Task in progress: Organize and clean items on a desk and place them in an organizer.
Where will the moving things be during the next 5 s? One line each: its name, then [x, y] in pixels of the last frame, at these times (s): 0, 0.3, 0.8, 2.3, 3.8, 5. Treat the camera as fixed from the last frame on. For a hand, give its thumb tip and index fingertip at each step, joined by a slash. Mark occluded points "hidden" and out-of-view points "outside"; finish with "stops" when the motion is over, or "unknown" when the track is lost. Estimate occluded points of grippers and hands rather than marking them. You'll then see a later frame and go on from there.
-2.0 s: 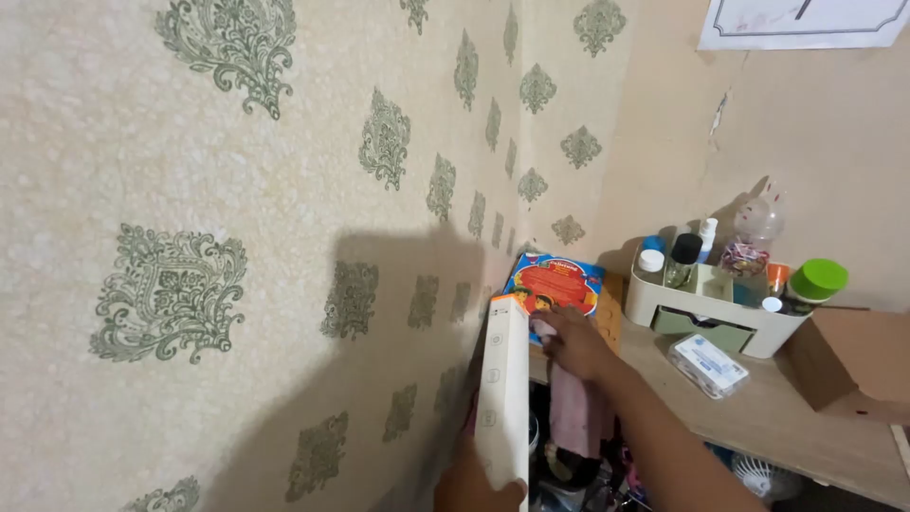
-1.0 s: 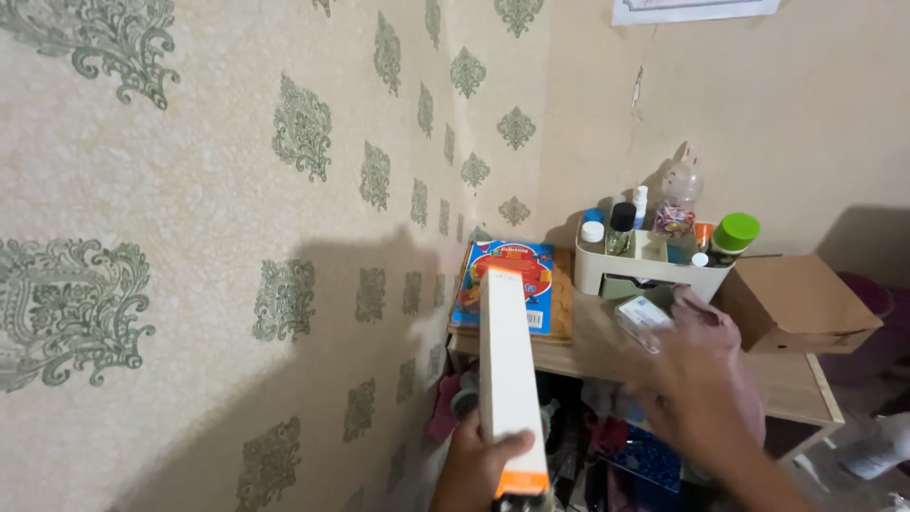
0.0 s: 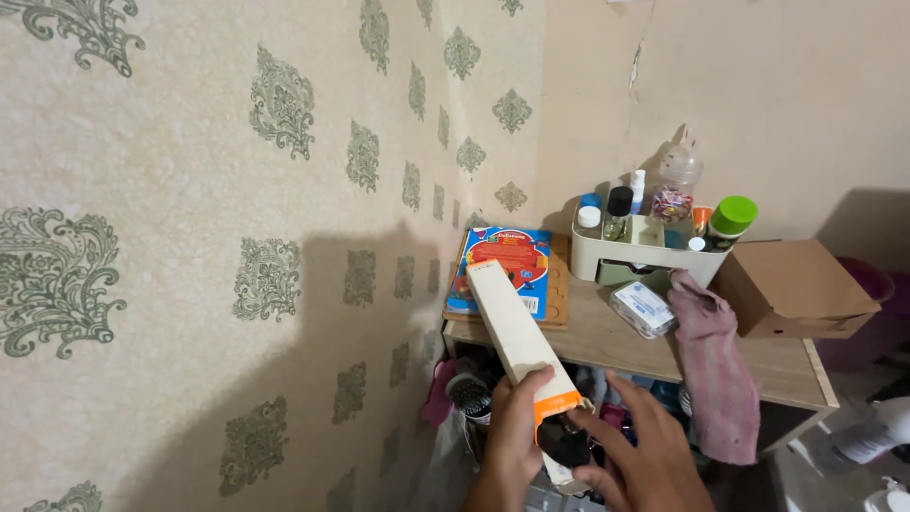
long white box with orange ends: [520, 346] [527, 354] [542, 352] [542, 373] [544, 355] [449, 285]
left hand: [545, 369]/[547, 361] [548, 379]/[552, 372] [560, 363]/[566, 356] [558, 405]/[564, 391] [565, 390]/[568, 378] [420, 334]/[440, 328]
right hand: [577, 471]/[582, 417] [594, 498]/[606, 451] [626, 472]/[640, 435] [585, 493]/[573, 465] [590, 469]/[602, 441] [447, 377]/[458, 326]

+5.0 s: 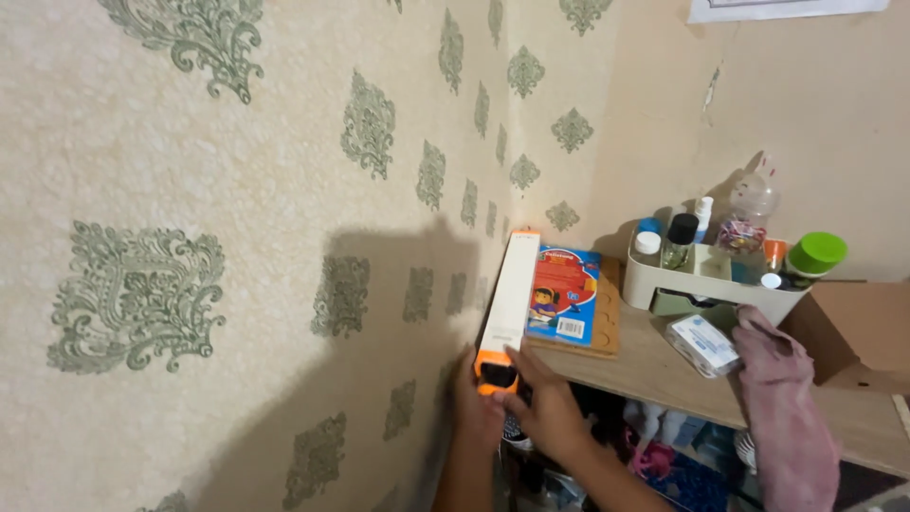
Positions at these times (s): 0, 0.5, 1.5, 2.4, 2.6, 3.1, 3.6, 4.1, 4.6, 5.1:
long white box with orange ends: [509, 306] [512, 300] [551, 259] [508, 306] [503, 303] [515, 297] stops
pink striped cloth: [785, 412] [785, 412] [785, 412] [785, 412] [785, 412] [786, 345] [800, 382] [690, 336] [755, 365] [770, 420]
small clear plastic case with label: [704, 346] [704, 346] [704, 346] [704, 346] [704, 346] [704, 346] [704, 346] [661, 324] [751, 366] outside
left hand: [473, 352]/[492, 348] [469, 374]/[486, 397] [514, 330]/[484, 292] [510, 376]/[491, 369] [503, 365]/[491, 363] [549, 391]/[518, 389] [745, 396]/[692, 319] [701, 342]/[642, 309] [783, 401]/[730, 333] outside
right hand: [500, 400]/[514, 348] [484, 389]/[503, 342] [562, 308]/[599, 266] [506, 296]/[512, 291] [520, 298]/[515, 287] [750, 387]/[780, 371] [789, 433]/[815, 394] [686, 399]/[697, 355] [821, 418]/[823, 372] outside

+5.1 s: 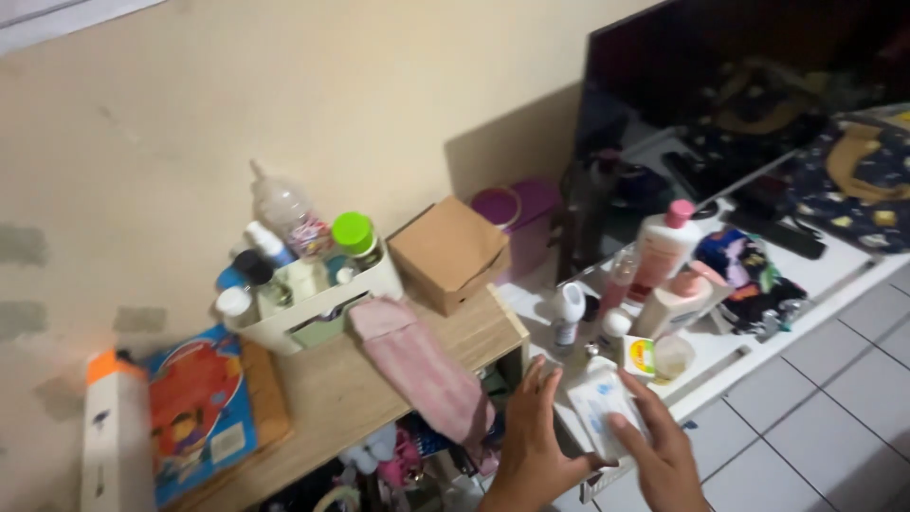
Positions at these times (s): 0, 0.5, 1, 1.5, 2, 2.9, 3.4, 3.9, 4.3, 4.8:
pink striped cloth: [422, 370] [422, 370] [422, 370] [326, 365] [413, 315] [316, 450] [251, 396] [320, 406] [353, 382] [456, 384]
small clear plastic case with label: [604, 410] [640, 419] [638, 422] hidden hidden hidden hidden hidden hidden hidden
left hand: [607, 456]/[557, 373] [622, 429]/[576, 364] [551, 442]/[543, 405] [210, 483]/[204, 459] [236, 444]/[208, 435] [183, 509]/[146, 494] [196, 494]/[152, 476] [202, 491]/[177, 467] [242, 483]/[233, 457] [366, 439]/[347, 408]
right hand: [617, 423]/[619, 379] [653, 429]/[664, 424] [614, 410]/[631, 391] [300, 454]/[295, 394] [364, 407]/[371, 349] [196, 457]/[169, 432] [205, 467]/[186, 434] [299, 460]/[268, 417] [339, 442]/[331, 391] [444, 385]/[430, 381]

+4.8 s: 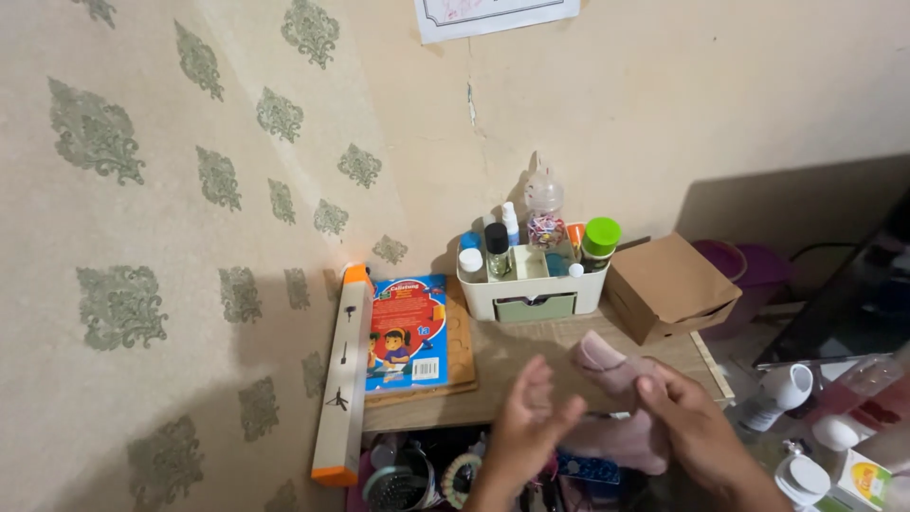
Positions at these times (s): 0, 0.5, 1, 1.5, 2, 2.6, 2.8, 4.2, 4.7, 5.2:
pink striped cloth: [617, 402] [606, 424] [599, 414] [551, 379] [528, 394] [535, 434] [537, 401] [544, 383] [545, 390] [554, 389]
left hand: [564, 397]/[548, 367] [588, 414]/[571, 387] [468, 348]/[473, 342] [450, 426]/[453, 417] [444, 471]/[447, 458] [431, 450]/[440, 417] [459, 370]/[449, 332] [464, 382]/[448, 371] [475, 389]/[455, 386] [477, 391]/[448, 388]
right hand: [640, 388]/[620, 380] [656, 443]/[662, 424] [701, 368]/[695, 356] [661, 410]/[664, 401] [603, 463]/[593, 431] [611, 487]/[603, 459] [619, 391]/[627, 363] [570, 442]/[608, 373] [578, 457]/[587, 382] [654, 417]/[641, 384]

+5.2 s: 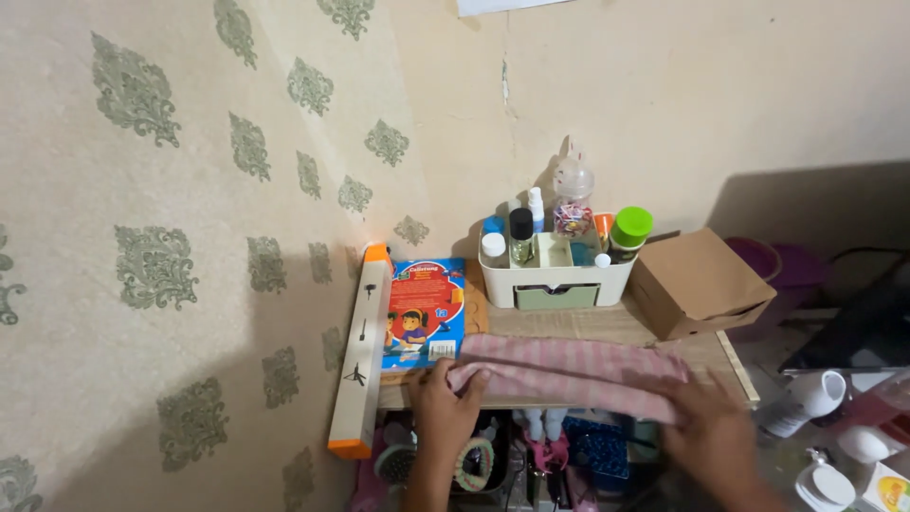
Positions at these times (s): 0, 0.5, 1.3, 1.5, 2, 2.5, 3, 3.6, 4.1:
pink striped cloth: [569, 374] [557, 368] [566, 371] [589, 357] [525, 338] [617, 340] [593, 345] stops
brown cardboard box: [700, 283] [700, 283] [700, 283] [700, 283] [700, 283] [700, 283] [694, 283] [720, 303] [712, 302]
left hand: [488, 374]/[460, 369] [506, 363]/[469, 343] [558, 385]/[556, 365] [570, 379]/[583, 361] [503, 370]/[501, 361] [624, 354]/[599, 336] [597, 373]/[572, 338] [737, 381]/[705, 293] [689, 360]/[685, 315]
right hand: [667, 411]/[657, 377] [614, 391]/[627, 364] [594, 415]/[590, 379] [590, 423]/[600, 369] [527, 385]/[538, 333] [623, 392]/[612, 343] [728, 303]/[780, 317] [743, 350]/[788, 331] [744, 334]/[757, 320]

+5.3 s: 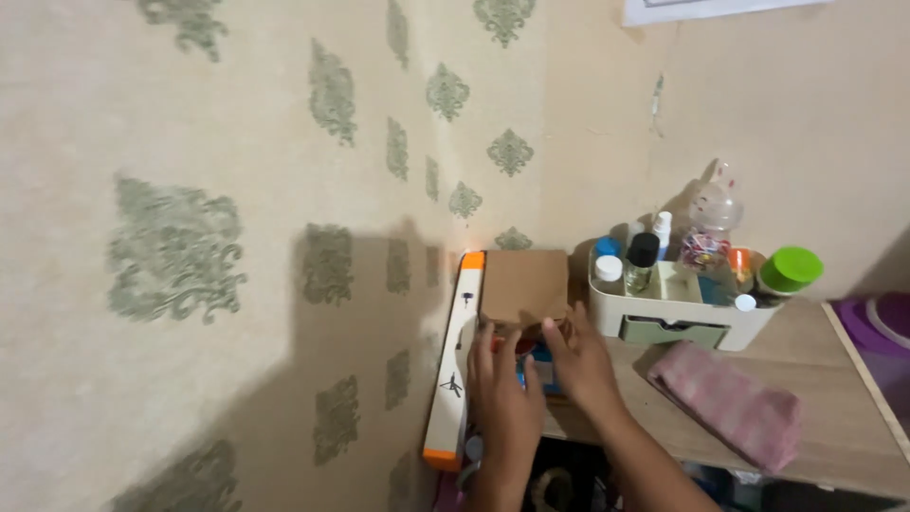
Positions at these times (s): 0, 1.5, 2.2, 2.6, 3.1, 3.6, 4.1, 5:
pink striped cloth: [728, 402] [728, 402] [728, 402] [710, 411] [670, 394] [689, 414] stops
bottle with green cap: [786, 274] outside outside outside stops
small glass vial with white cap: hidden [777, 335] [841, 418] stops
clear bunny-shaped bottle: [711, 219] [711, 219] [711, 219] [711, 219] [711, 219] [731, 214] [872, 276] [861, 307]
clear bottle with black cap: [640, 263] [640, 263] [640, 263] [640, 263] [640, 263] [653, 260] [642, 256] [793, 349]
left hand: [528, 360]/[517, 334] [809, 345]/[796, 328] [858, 429]/[837, 405] [672, 386]/[680, 369] [588, 377]/[592, 368] [683, 265]/[659, 229] [676, 252]/[655, 222] [821, 353]/[832, 318]
right hand: [550, 324]/[567, 302] outside [884, 422]/outside [758, 442]/[768, 406] [668, 431]/[667, 384] [707, 206]/[779, 166] [857, 254]/outside [882, 269]/[899, 231]

